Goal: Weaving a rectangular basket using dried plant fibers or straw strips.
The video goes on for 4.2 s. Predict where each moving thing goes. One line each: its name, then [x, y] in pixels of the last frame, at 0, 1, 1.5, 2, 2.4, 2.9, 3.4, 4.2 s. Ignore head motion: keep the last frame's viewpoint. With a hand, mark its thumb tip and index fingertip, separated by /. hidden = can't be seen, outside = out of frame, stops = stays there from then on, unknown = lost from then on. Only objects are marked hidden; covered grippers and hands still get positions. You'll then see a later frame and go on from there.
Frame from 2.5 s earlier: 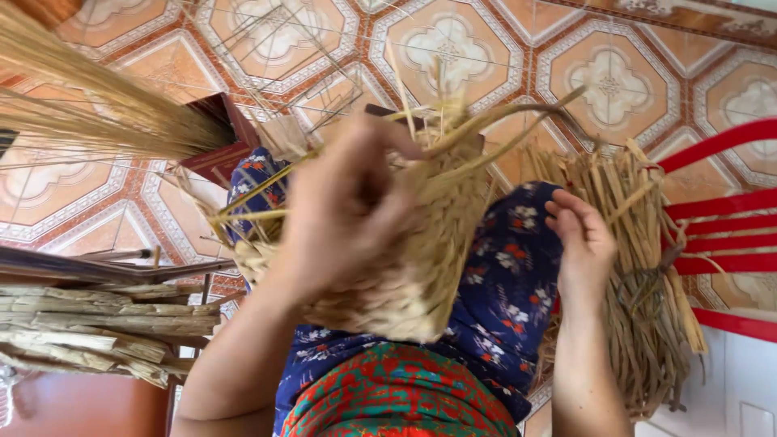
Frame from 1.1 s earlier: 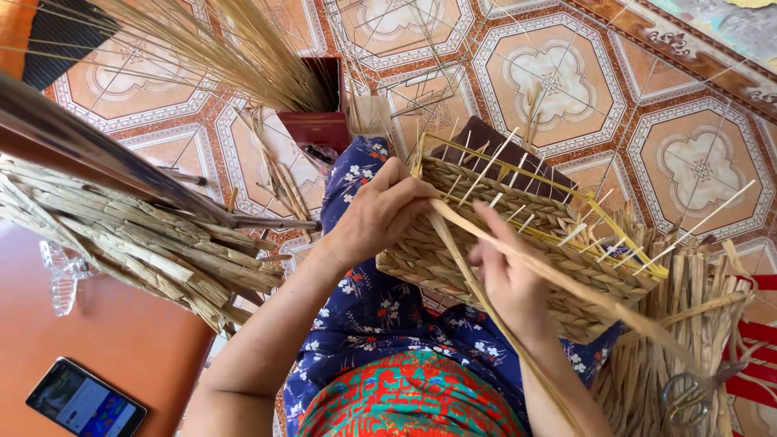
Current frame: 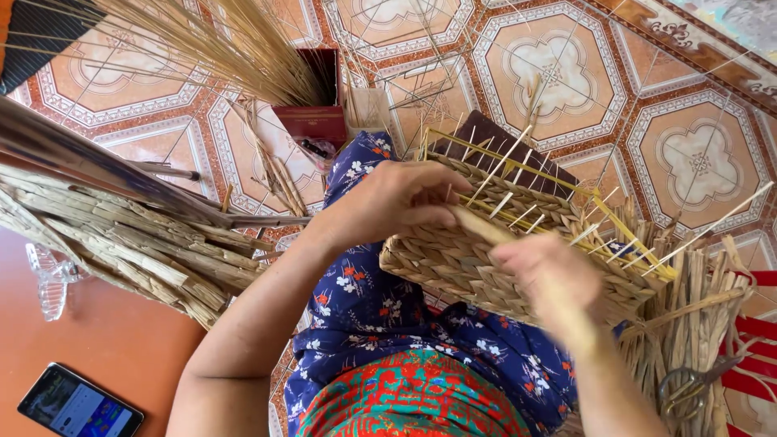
rectangular woven basket with yellow wire frame: [516, 237] [527, 244] [531, 239] [526, 239] [532, 244] [527, 245] [535, 244] [540, 248]
long tan dried fiber strip: hidden [476, 248] [477, 240] [590, 206] [617, 279] [552, 242] [533, 264] [574, 337]
yellowish dried fiber strip: [504, 240] [551, 240] [529, 254] [545, 236] [535, 266] [522, 305] [526, 304] [618, 283]
left hand: [452, 207]/[462, 191] [469, 217]/[484, 207] [464, 212]/[468, 184] [486, 216]/[479, 208] [481, 208]/[484, 198] [489, 231]/[511, 215] [491, 219]/[501, 215] [508, 247]/[513, 227]
right hand: [495, 272]/[491, 256] [547, 255]/[566, 233] [525, 276]/[545, 259] [556, 257]/[562, 241] [497, 231]/[500, 221] [552, 260]/[571, 238] [544, 283]/[554, 281] [582, 271]/[569, 260]

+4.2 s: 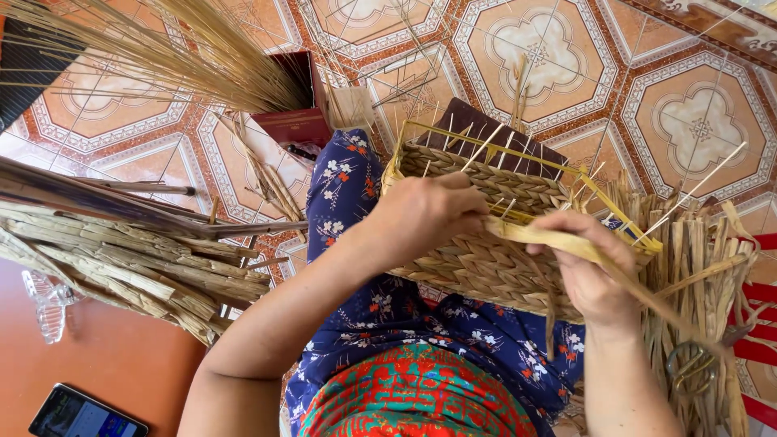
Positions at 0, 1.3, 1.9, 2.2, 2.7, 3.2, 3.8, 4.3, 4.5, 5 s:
long tan dried fiber strip: [550, 310] [478, 253] [532, 251] [593, 275] [566, 311] [562, 314] [555, 317] [542, 315] [542, 319] [538, 312]
yellowish dried fiber strip: [589, 251] [577, 252] [610, 303] [578, 296] [528, 285] [545, 280] [617, 284] [527, 278] [540, 272] [548, 259]
left hand: [478, 228]/[481, 207] [484, 215]/[489, 197] [480, 216]/[486, 204] [488, 224]/[494, 215] [492, 212]/[506, 197] [503, 231]/[508, 214] [498, 251]/[507, 236] [483, 266]/[504, 245] [483, 253]/[503, 235] [491, 250]/[494, 235]
right hand: [555, 243]/[540, 233] [483, 274]/[503, 263] [506, 234]/[508, 218] [504, 243]/[509, 238] [542, 255]/[566, 262] [555, 304]/[558, 279] [718, 289]/[714, 284] [529, 234]/[529, 223] [534, 220]/[526, 204] [509, 216]/[491, 213]

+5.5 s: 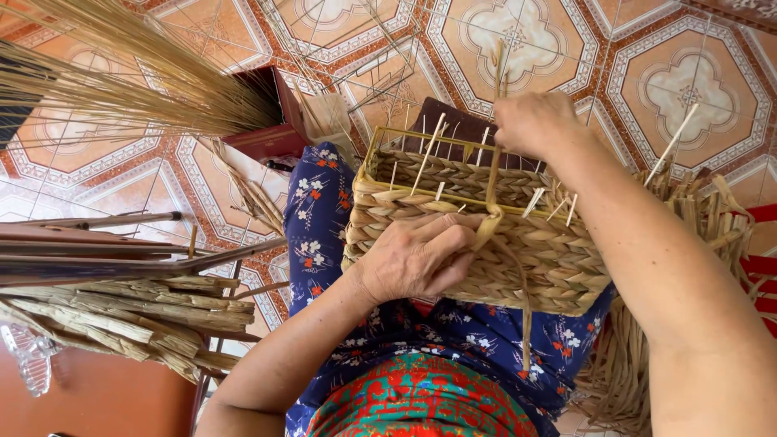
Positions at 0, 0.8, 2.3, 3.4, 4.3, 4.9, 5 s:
rectangular woven basket with yellow wire frame: [478, 223] [499, 231] [476, 227] [465, 215] [477, 219] [477, 212] [476, 211]
long tan dried fiber strip: [526, 310] [635, 237] hidden hidden [578, 311] [476, 187] [511, 204]
yellowish dried fiber strip: [493, 176] [568, 331] [535, 328] [512, 311] [514, 335] [504, 312] [502, 327]
left hand: [467, 258]/[466, 246] [466, 238]/[482, 210] [530, 235]/[526, 224] [466, 228]/[467, 207] [491, 280]/[524, 256] [478, 214]/[486, 199] [481, 211]/[487, 198]
right hand: [504, 126]/[508, 121] [537, 226]/[520, 221] [671, 206]/[676, 201] [545, 277]/[537, 278] [530, 296]/[526, 276] [495, 229]/[500, 206] [494, 224]/[494, 218]

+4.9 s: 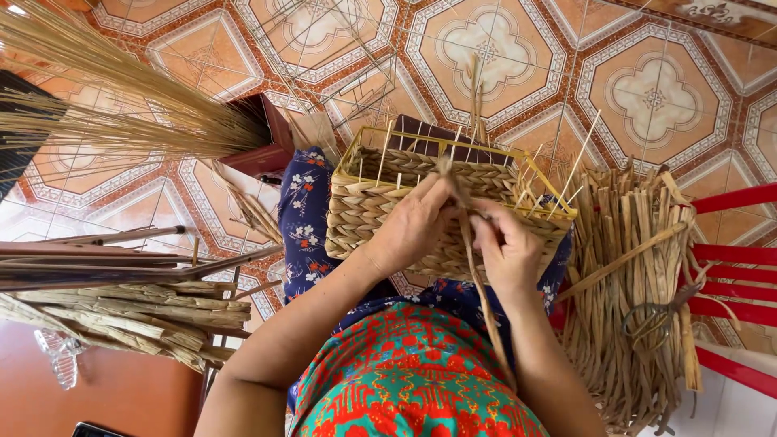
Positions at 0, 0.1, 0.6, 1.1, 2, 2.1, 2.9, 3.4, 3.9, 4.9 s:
long tan dried fiber strip: [452, 185] [487, 200] [548, 229] [562, 243] [523, 268] [524, 267] [568, 199] [576, 224] [563, 237] [558, 245]
yellowish dried fiber strip: [486, 306] [485, 321] [492, 311] [512, 302] [543, 230] [539, 228] [532, 238] [527, 245] [547, 253] [591, 230]
left hand: [454, 211]/[459, 196] [457, 208]/[461, 195] [472, 223]/[491, 206] [475, 214]/[482, 207] [491, 216]/[498, 207] [492, 210]/[498, 200] [500, 220]/[497, 210] [500, 225]/[514, 211] [501, 219]/[511, 192] [517, 223]/[525, 213]
right hand: [475, 225]/[478, 202] [473, 220]/[472, 214] [538, 240]/[547, 223] [510, 281]/[497, 272] [535, 233]/[550, 227] [538, 234]/[552, 231] [520, 221]/[516, 194] [540, 229]/[555, 206] [557, 242]/[574, 233] [538, 239]/[548, 231]

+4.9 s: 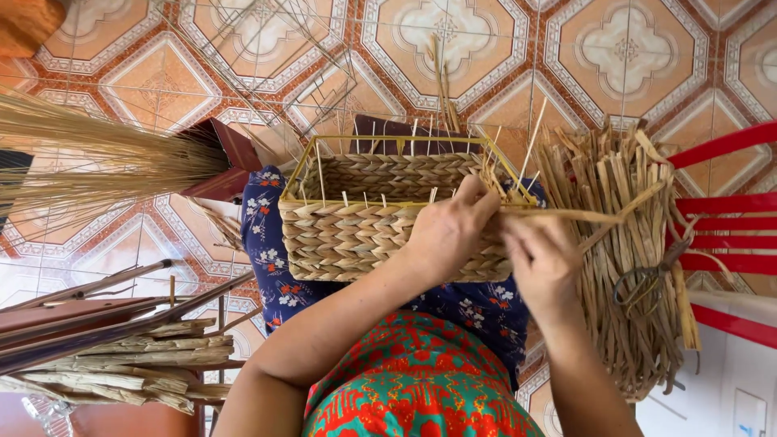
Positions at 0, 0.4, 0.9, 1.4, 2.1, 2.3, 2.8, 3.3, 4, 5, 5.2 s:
long tan dried fiber strip: [522, 235] [518, 242] [515, 242] [548, 198] [530, 211] [529, 215] [532, 234] [530, 227] [541, 219] stops
yellowish dried fiber strip: [552, 215] [532, 226] [539, 228] [531, 234] [521, 241] [522, 253] [522, 253] [522, 253] [522, 253] [530, 254] [523, 250]
straight golden dried fiber strip: [622, 215] [622, 215] [622, 215] [622, 215] [622, 215] [622, 215] [622, 215] [622, 215] [623, 228] [725, 277] [651, 265]
left hand: [479, 217]/[485, 206] [478, 217]/[486, 206] [491, 226]/[490, 215] [495, 212]/[498, 203] [488, 209]/[497, 191] [456, 199]/[461, 160] [447, 232]/[438, 225] [447, 228]/[443, 211] [484, 209]/[479, 193] [506, 218]/[505, 208] [496, 225]/[498, 218]
right hand: [504, 230]/[511, 221] [526, 227]/[542, 222] [534, 261]/[533, 247] [513, 213]/[516, 207] [529, 221]/[534, 220] [533, 218]/[538, 219] [534, 236]/[538, 240] [532, 227]/[536, 229] [643, 206]/[661, 213] [608, 253]/[615, 234] [536, 226]/[544, 212]

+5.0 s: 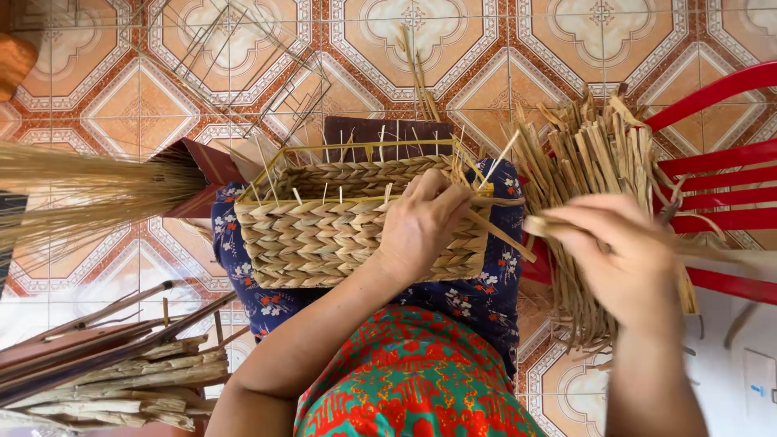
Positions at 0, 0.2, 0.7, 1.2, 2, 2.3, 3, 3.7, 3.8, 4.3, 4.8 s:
yellowish dried fiber strip: [500, 235] [492, 233] [479, 234] [484, 233] [505, 245] [505, 247] [500, 250] [506, 257] [507, 259] [499, 249] [504, 242]
straight golden dried fiber strip: [662, 240] [599, 235] [574, 230] [581, 231] [594, 281] [594, 285] [588, 286] [594, 298] [595, 302] [586, 294] [585, 298]
left hand: [465, 203]/[462, 194] [455, 212]/[454, 205] [448, 233]/[446, 224] [460, 204]/[449, 199] [464, 243]/[475, 219] [463, 245]/[479, 221] [458, 251]/[478, 227] [460, 242]/[480, 221] [460, 243]/[480, 225] [465, 247]/[477, 224] [481, 200]/[469, 190]
right hand: [565, 227]/[567, 207] [497, 208]/[502, 192] [466, 212]/[472, 194] [493, 256]/[506, 241] [505, 227]/[505, 218] [505, 213]/[500, 207] [498, 220]/[502, 215] [498, 207]/[490, 197] [497, 206]/[487, 198] [499, 202]/[496, 199] [541, 184]/[545, 187]

